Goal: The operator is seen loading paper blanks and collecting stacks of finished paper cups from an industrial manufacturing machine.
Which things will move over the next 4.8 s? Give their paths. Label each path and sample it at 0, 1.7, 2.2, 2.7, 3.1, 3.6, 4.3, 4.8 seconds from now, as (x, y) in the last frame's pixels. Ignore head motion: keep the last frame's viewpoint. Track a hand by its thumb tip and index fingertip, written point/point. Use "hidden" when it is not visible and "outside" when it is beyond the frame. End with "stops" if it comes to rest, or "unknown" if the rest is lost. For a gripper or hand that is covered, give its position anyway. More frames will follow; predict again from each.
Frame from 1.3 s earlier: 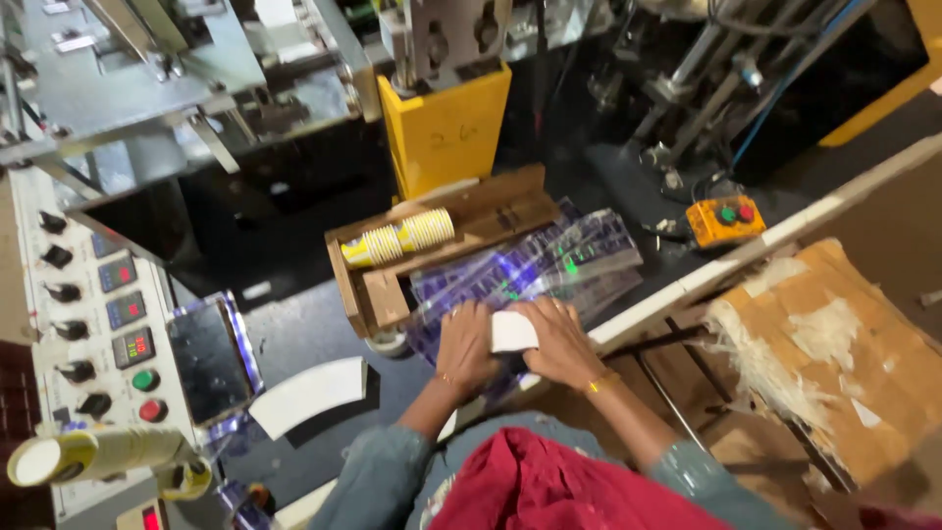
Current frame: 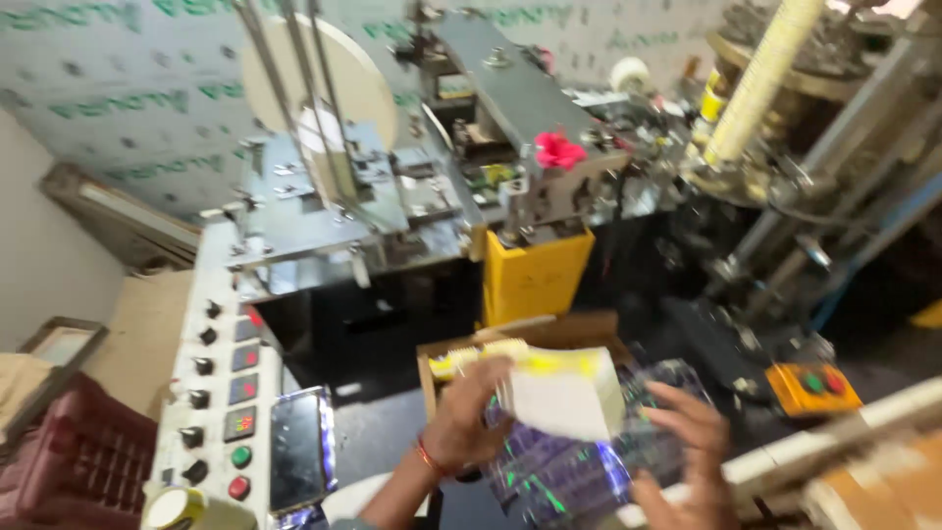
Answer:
long stack of yellow paper cups: (762, 77) outside outside (744, 124) (667, 280) (572, 352) stops
flat pile of white curved paper blanks: (358, 498) (358, 498) (358, 498) (358, 498) (358, 498) (418, 475) (404, 514) (404, 514)
right hand: (638, 466)/(649, 413) (721, 72)/(804, 29) outside unknown

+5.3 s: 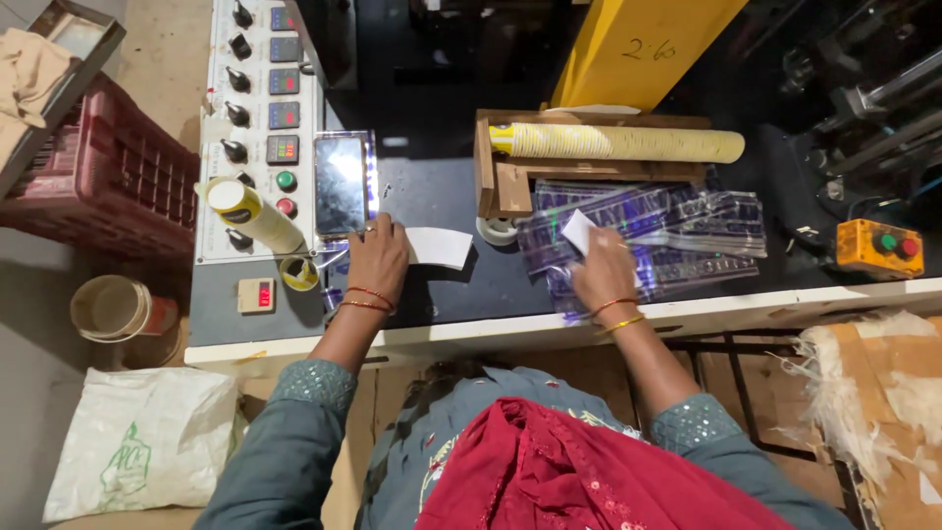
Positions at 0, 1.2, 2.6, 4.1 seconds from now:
bundle of white curved paper blanks: (583, 234) (594, 243) (588, 242) (605, 244)
right hand: (567, 271)/(582, 241) (594, 283)/(614, 254) (586, 282)/(607, 257) (611, 280)/(629, 253)

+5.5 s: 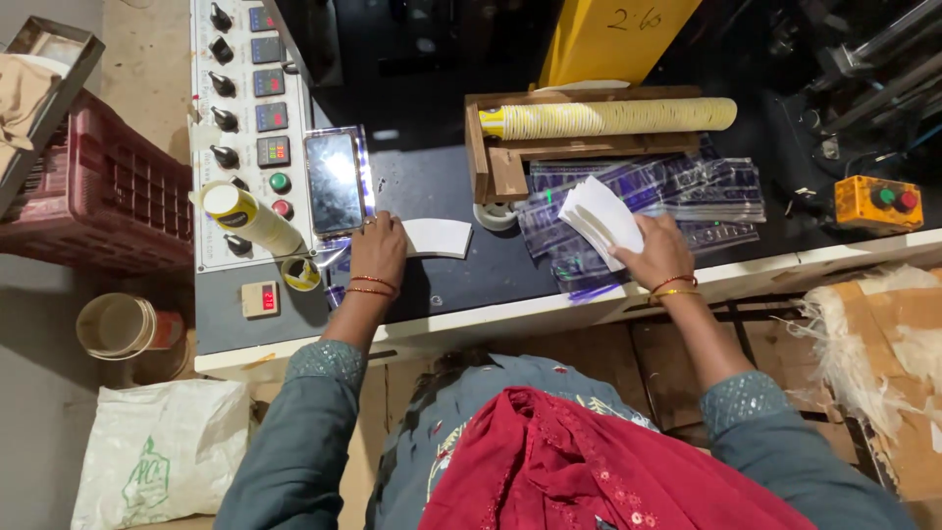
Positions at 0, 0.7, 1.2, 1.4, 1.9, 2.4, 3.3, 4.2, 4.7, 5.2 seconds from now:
flat pile of white curved paper blanks: (424, 236) (426, 234) (426, 234) (425, 235) (429, 231) (429, 231) (480, 301) (521, 291) hidden hidden
bundle of white curved paper blanks: (602, 219) (608, 222) (608, 222) (602, 220) (611, 216) (611, 216) (611, 216) (611, 216) (641, 226) (621, 230)
left hand: (393, 237)/(390, 222) (461, 324)/(458, 307) (441, 272)/(445, 245) (401, 241)/(401, 212) (439, 290)/(439, 275) (466, 317)/(463, 308) (456, 319)/(448, 293) (491, 300)/(488, 294) (596, 231)/(632, 185) (610, 211)/(619, 190)
right hand: (607, 251)/(627, 220) (512, 324)/(499, 290) (547, 296)/(557, 270) (607, 256)/(629, 231) (514, 313)/(507, 259) (515, 318)/(501, 292) (497, 328)/(489, 266) (542, 305)/(538, 286) (619, 251)/(650, 208) (619, 247)/(634, 211)

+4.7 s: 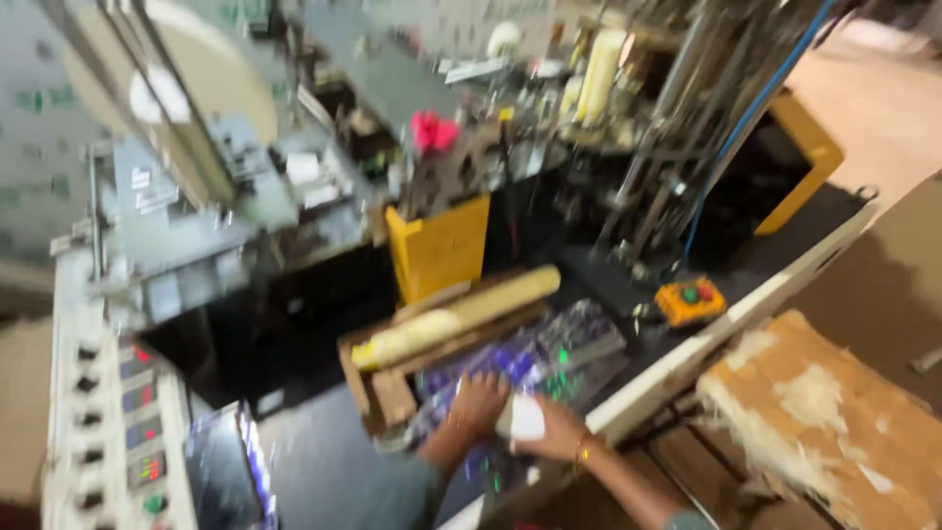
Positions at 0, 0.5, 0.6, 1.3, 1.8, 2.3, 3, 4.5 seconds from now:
bundle of white curved paper blanks: (521, 417) (512, 422) (509, 422) (505, 378) (495, 294) (502, 319) (525, 401) (365, 498)
left hand: (491, 433)/(503, 381) (497, 407)/(496, 386) (497, 409)/(493, 393) (496, 415)/(481, 380) (492, 327)/(458, 303) (501, 352)/(475, 306) (540, 380)/(505, 336) outside/(338, 498)
right hand: (514, 447)/(524, 395) (521, 435)/(518, 397) (519, 433)/(514, 394) (512, 387)/(526, 337) (515, 389)/(539, 343) (544, 397)/(569, 341) (544, 431)/(557, 391) (395, 507)/(363, 472)

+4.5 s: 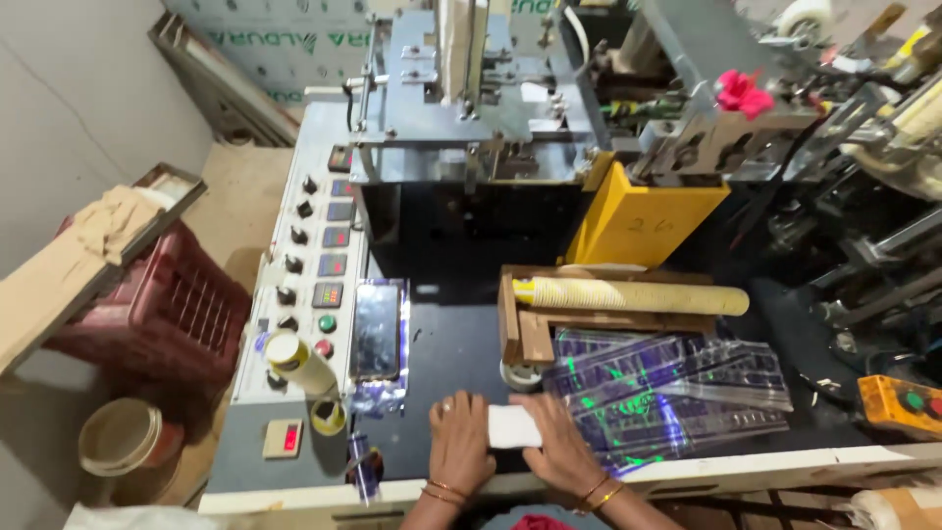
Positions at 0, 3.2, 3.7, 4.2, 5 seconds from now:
short stack of yellow paper cups: (905, 125) hidden (761, 304) (638, 329) (638, 329)
right hand: (531, 445)/(514, 402) outside (739, 312)/(748, 300) (662, 372)/(654, 368) outside

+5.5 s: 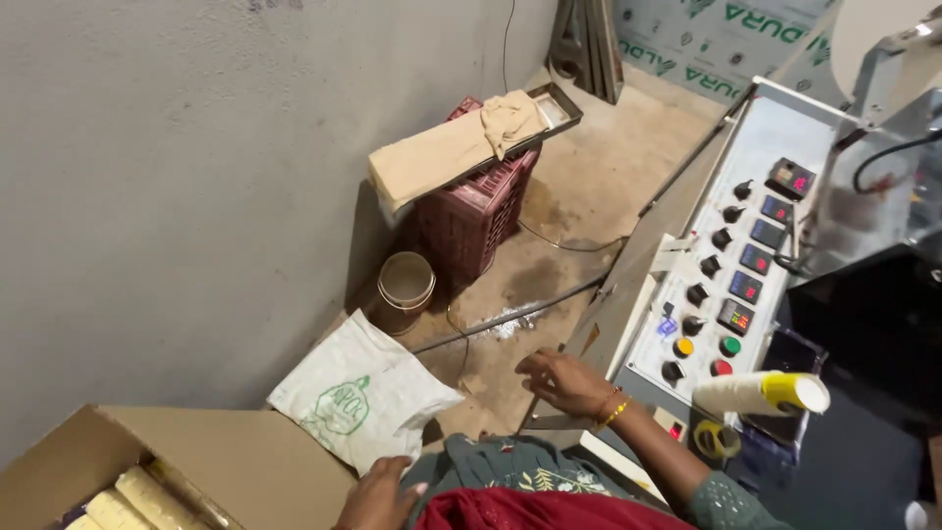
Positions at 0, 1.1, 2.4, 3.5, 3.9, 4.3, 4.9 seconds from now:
thick stack of white paper blanks: hidden (539, 104) (539, 104) (528, 91) (529, 83) (584, 61) (520, 172)
beige cloth: (453, 147) (453, 147) (470, 100) (467, 94) (468, 98) (460, 120) (467, 139)
left hand: (420, 483)/(407, 454) (463, 170)/(458, 164) (532, 93)/(536, 89) (506, 90)/(507, 86) (494, 97)/(477, 82) (480, 99)/(465, 106) (483, 161)/(472, 133)
right hand: (526, 383)/(522, 369) (556, 162)/(557, 162) (542, 100)/(539, 104) (528, 95)/(540, 76) (531, 92)/(548, 69) (569, 71)/(608, 46) (527, 163)/(535, 133)

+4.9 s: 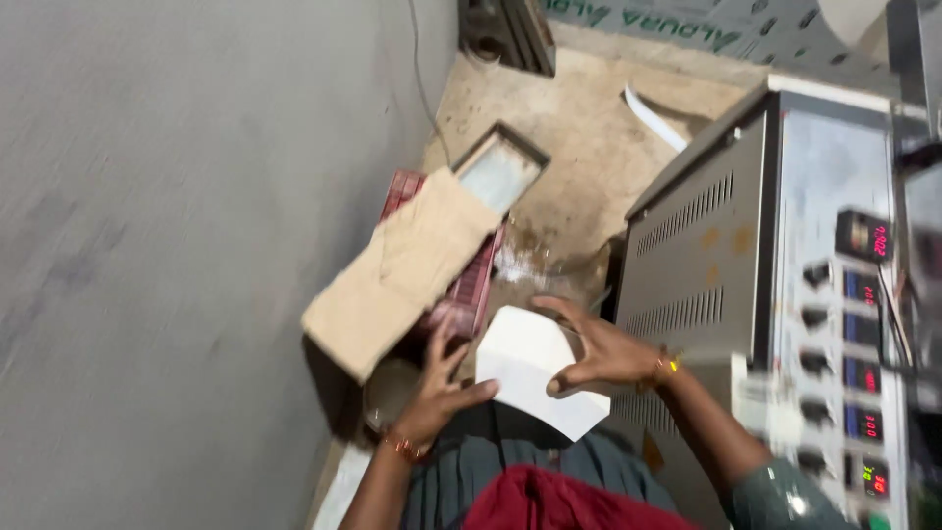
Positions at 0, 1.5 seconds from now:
thick stack of white paper blanks: (536, 368) outside
left hand: (483, 380)/(446, 315) outside
right hand: (555, 389)/(537, 301) outside

